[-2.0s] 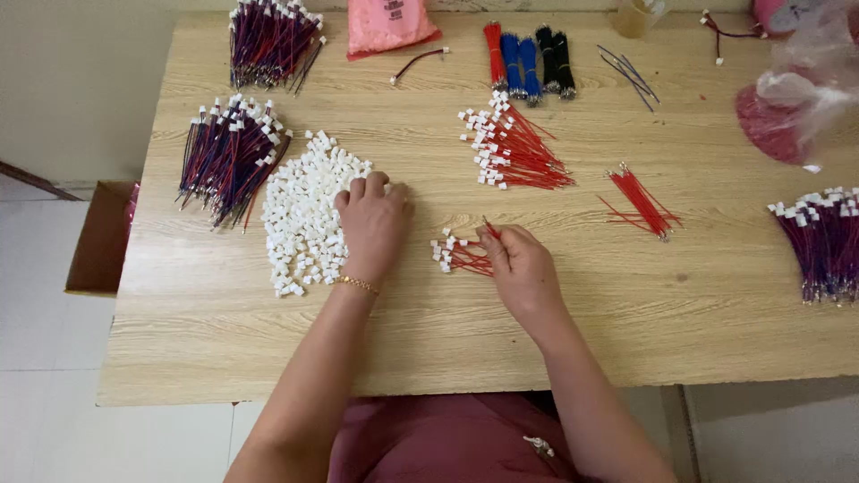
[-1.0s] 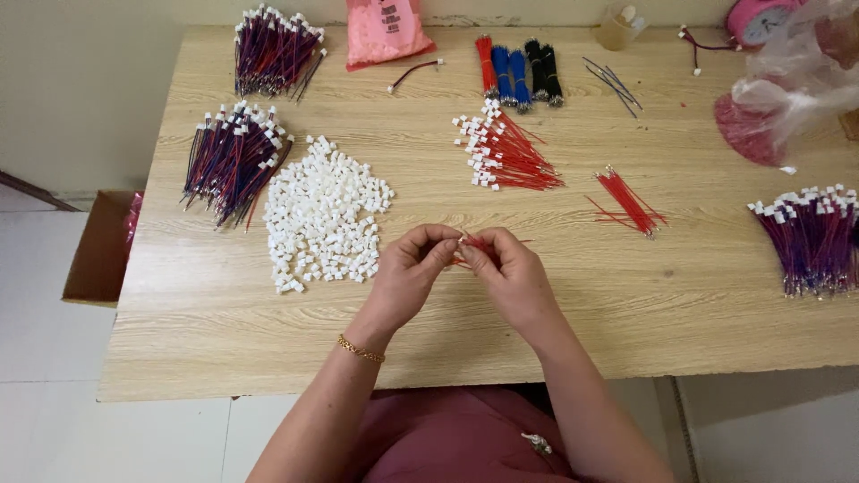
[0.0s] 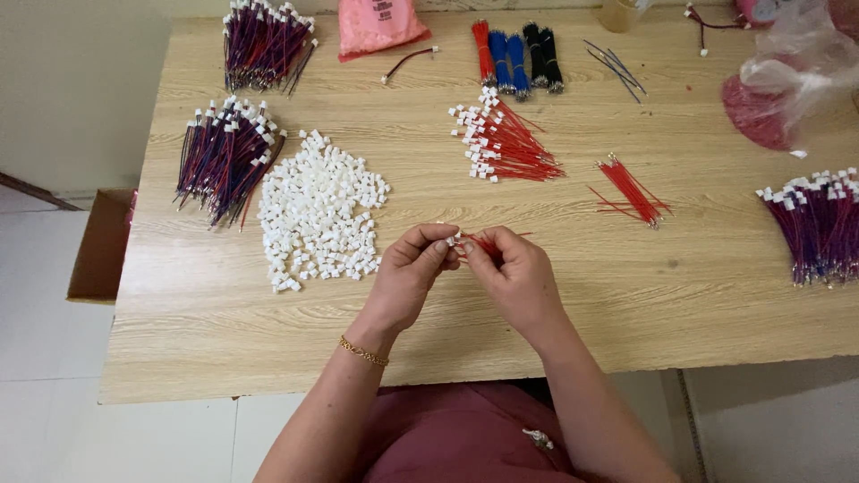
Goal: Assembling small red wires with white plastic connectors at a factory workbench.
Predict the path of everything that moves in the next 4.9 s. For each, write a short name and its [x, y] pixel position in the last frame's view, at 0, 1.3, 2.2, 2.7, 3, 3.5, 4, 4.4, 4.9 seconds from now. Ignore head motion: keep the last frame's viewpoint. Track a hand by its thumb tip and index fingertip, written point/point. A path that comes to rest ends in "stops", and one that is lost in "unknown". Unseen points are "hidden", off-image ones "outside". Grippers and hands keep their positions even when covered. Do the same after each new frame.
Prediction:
few thin red wires: [481, 243] [475, 251] [480, 230] [480, 225] [468, 235] [469, 242] [488, 234] [483, 238] [479, 245]
left hand: [444, 243]/[453, 230] [447, 243]/[458, 234] [385, 213]/[381, 198] [400, 229]/[399, 229] [419, 230]/[419, 221] [454, 242]/[458, 233] [450, 243]/[452, 222] [447, 246]/[452, 231] [450, 247]/[455, 234]
right hand: [469, 247]/[469, 251] [467, 255]/[469, 250] [476, 236]/[470, 235] [477, 233]/[476, 234] [469, 245]/[468, 240] [461, 250]/[461, 246] [468, 244]/[469, 242] [467, 253]/[467, 248] [472, 252]/[474, 248]

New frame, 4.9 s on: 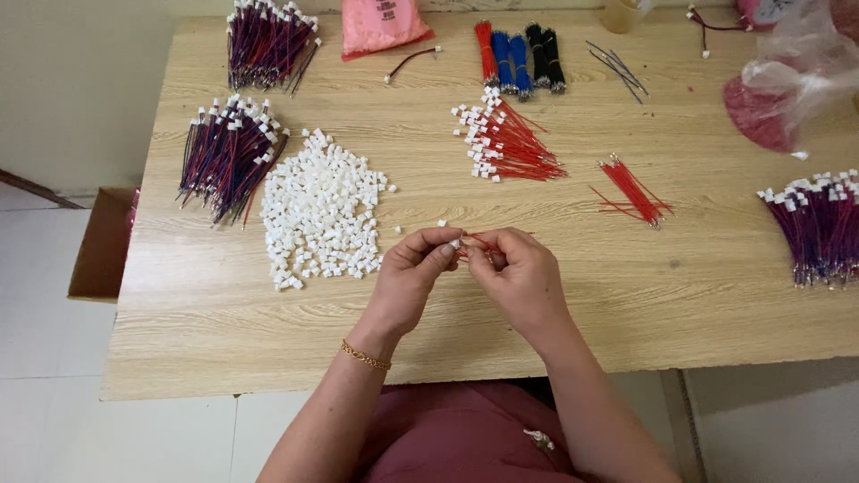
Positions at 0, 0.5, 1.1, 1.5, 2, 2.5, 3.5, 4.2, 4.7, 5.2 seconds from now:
few thin red wires: [481, 243] [480, 245] [483, 222] [473, 235] [480, 238] [476, 242] [471, 243] [470, 249] [476, 246] [505, 220]
white plastic connector: hidden hidden hidden [443, 224] [457, 237] [447, 237] [447, 241] [455, 241] [458, 238] hidden
left hand: [451, 246]/[457, 232] [459, 246]/[464, 235] [392, 195]/[391, 195] [439, 229]/[441, 216] [454, 238]/[457, 235] [439, 236]/[448, 228] [439, 236]/[449, 230] [446, 239]/[451, 233] [452, 237]/[457, 232] [435, 242]/[436, 226]
right hand: [474, 250]/[475, 246] [470, 248]/[473, 246] [490, 233]/[485, 227] [478, 240]/[473, 242] [476, 244]/[474, 243] [470, 248]/[472, 249] [469, 255]/[468, 248] [464, 256]/[465, 249] [467, 248]/[470, 245] [507, 220]/[496, 219]

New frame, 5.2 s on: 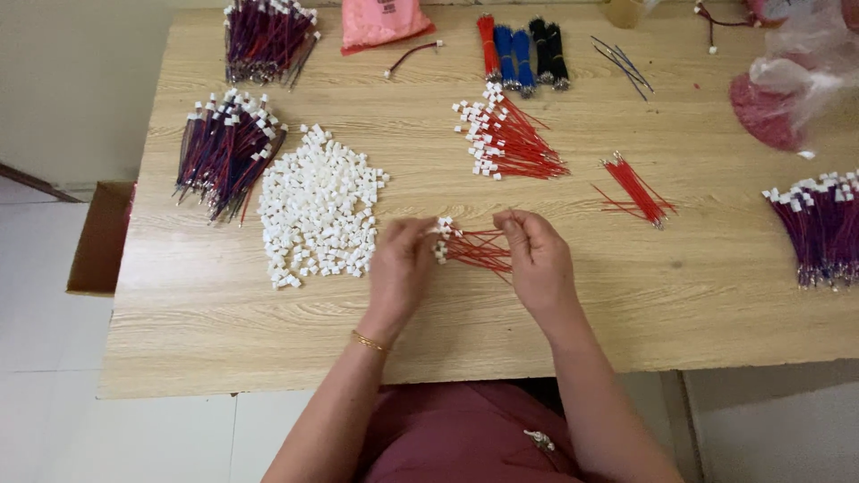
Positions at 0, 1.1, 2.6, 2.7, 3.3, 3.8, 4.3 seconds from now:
few thin red wires: [507, 219] [470, 240] [469, 245] [469, 245] [466, 243] [466, 241] [472, 230]
left hand: [435, 240]/[437, 223] [438, 235]/[442, 226] [446, 248]/[450, 234] [448, 248]/[452, 235] [450, 246]/[454, 232] [452, 247]/[456, 233] [373, 226]/[372, 209]
right hand: [509, 218]/[498, 218] [464, 250]/[465, 242] [471, 255]/[473, 255] [471, 251]/[474, 255] [465, 249]/[471, 249] [464, 248]/[467, 250] [479, 233]/[472, 232]

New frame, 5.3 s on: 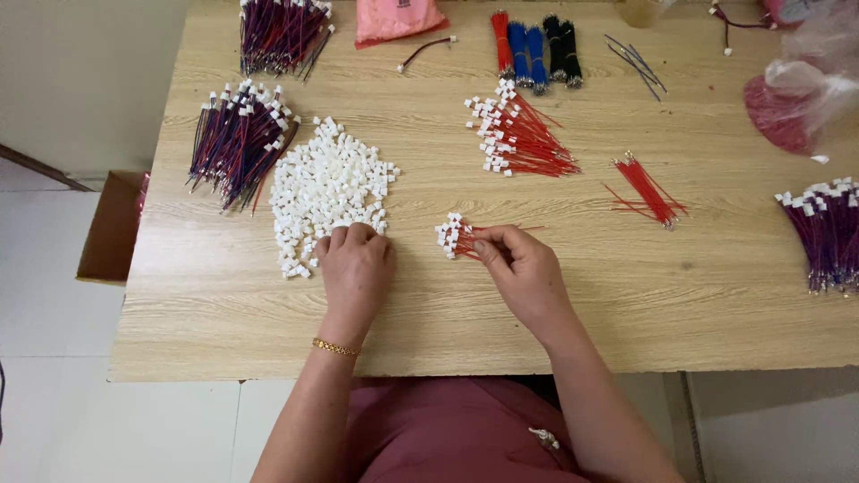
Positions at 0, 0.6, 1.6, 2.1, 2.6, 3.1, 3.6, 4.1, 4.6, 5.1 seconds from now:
bundle of red wires: [647, 190] [647, 190] [647, 190] [647, 190] [647, 190] [647, 190] [646, 184] [612, 171] [598, 148] [515, 201]
small bunch of red wires with white connectors: [462, 237] [462, 237] [462, 237] [469, 232] [466, 231] [508, 160] hidden hidden hidden hidden
few thin red wires: [475, 236] [469, 247] [466, 253] hidden hidden hidden hidden hidden hidden hidden
left hand: [385, 248]/[385, 248] [434, 235]/[444, 230] [451, 239]/[451, 247] [449, 229]/[452, 232] [434, 247]/[441, 228] [447, 252]/[456, 235] [440, 255]/[452, 239] [425, 264]/[437, 252] [408, 270]/[418, 259] [408, 225]/[403, 194]
right hand: [477, 240]/[475, 236] [471, 255]/[470, 252] [474, 257]/[474, 261] [469, 241]/[471, 240] [472, 240]/[471, 225] [507, 167]/[512, 162] [624, 209]/[665, 174] [597, 175]/[611, 179] [592, 152]/[599, 156] [519, 211]/[503, 216]

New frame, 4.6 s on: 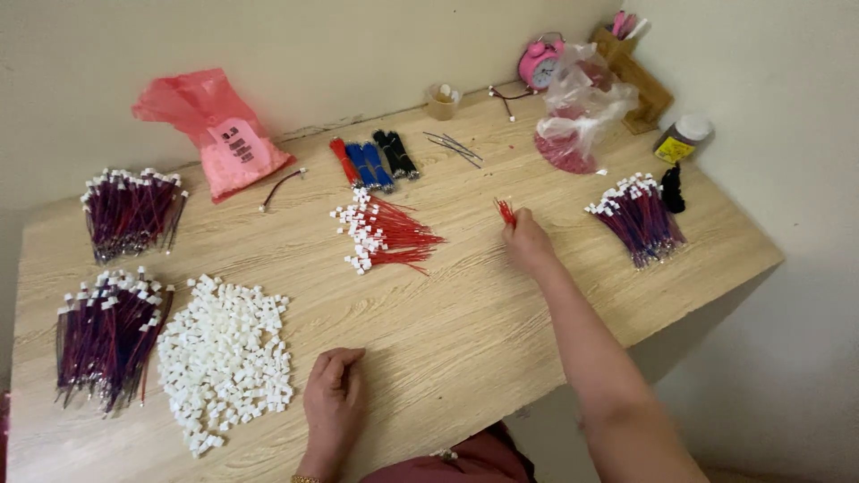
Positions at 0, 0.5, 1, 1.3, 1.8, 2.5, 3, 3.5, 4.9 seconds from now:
bundle of red wires: [511, 221] [444, 291] [437, 319] [432, 337] [429, 333] [435, 326] [438, 327] [444, 323] [444, 280]
red wire with white connector: hidden hidden hidden hidden hidden hidden [396, 313] [408, 315] [412, 323]
left hand: [353, 367]/[361, 354] [344, 338]/[336, 306] [372, 326]/[373, 302] [320, 289]/[318, 273] [329, 273]/[329, 274] [388, 319]/[383, 304] [387, 317]/[389, 300] [395, 319]/[398, 303] [332, 275]/[325, 268]
right hand: [507, 224]/[514, 226] [449, 297]/[436, 302] [421, 321]/[411, 322] [413, 321]/[410, 321] [410, 310]/[410, 314] [408, 328]/[410, 327] [415, 325]/[418, 322] [423, 325]/[425, 318] [438, 277]/[432, 277]

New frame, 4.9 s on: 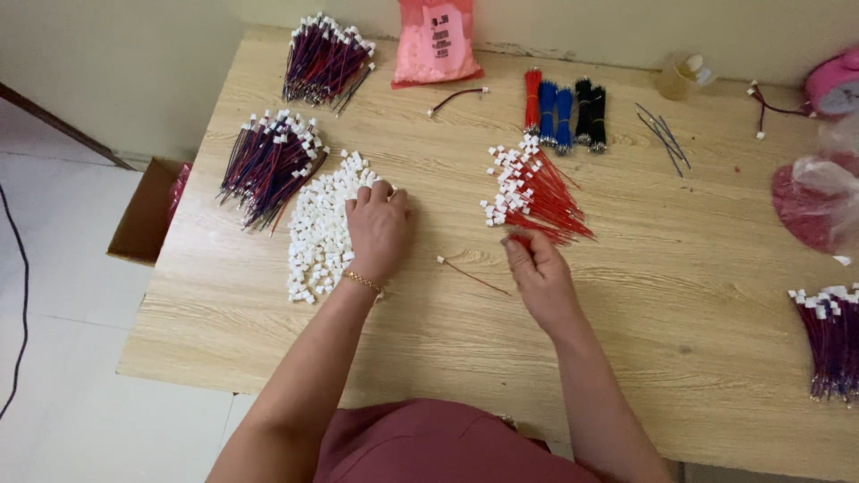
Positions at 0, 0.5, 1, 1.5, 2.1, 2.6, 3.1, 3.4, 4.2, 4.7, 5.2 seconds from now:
bundle of red wires: [519, 244] [508, 250] [496, 267] [516, 271] [515, 270] [507, 274] [501, 277] [499, 275] [501, 254] [533, 236] [519, 253]
red wire with white connector: hidden hidden hidden [471, 254] [470, 255] [471, 264] [477, 265] [476, 263] [485, 280] [490, 289] [490, 289]
left hand: [408, 211]/[402, 203] [427, 221]/[427, 208] [472, 258]/[474, 249] [464, 257]/[474, 242] [463, 258]/[471, 243] [460, 263]/[471, 250] [461, 257]/[476, 250] [461, 256]/[475, 248] [455, 260]/[462, 254] [398, 188]/[391, 181] [424, 211]/[425, 195]
right hand: [513, 239]/[507, 238] [494, 250]/[490, 253] [478, 266]/[476, 266] [491, 269]/[491, 269] [491, 268]/[493, 266] [487, 274]/[488, 268] [491, 278]/[495, 274] [488, 273]/[492, 271] [493, 257]/[491, 257] [528, 235]/[520, 241] [500, 247]/[501, 258]

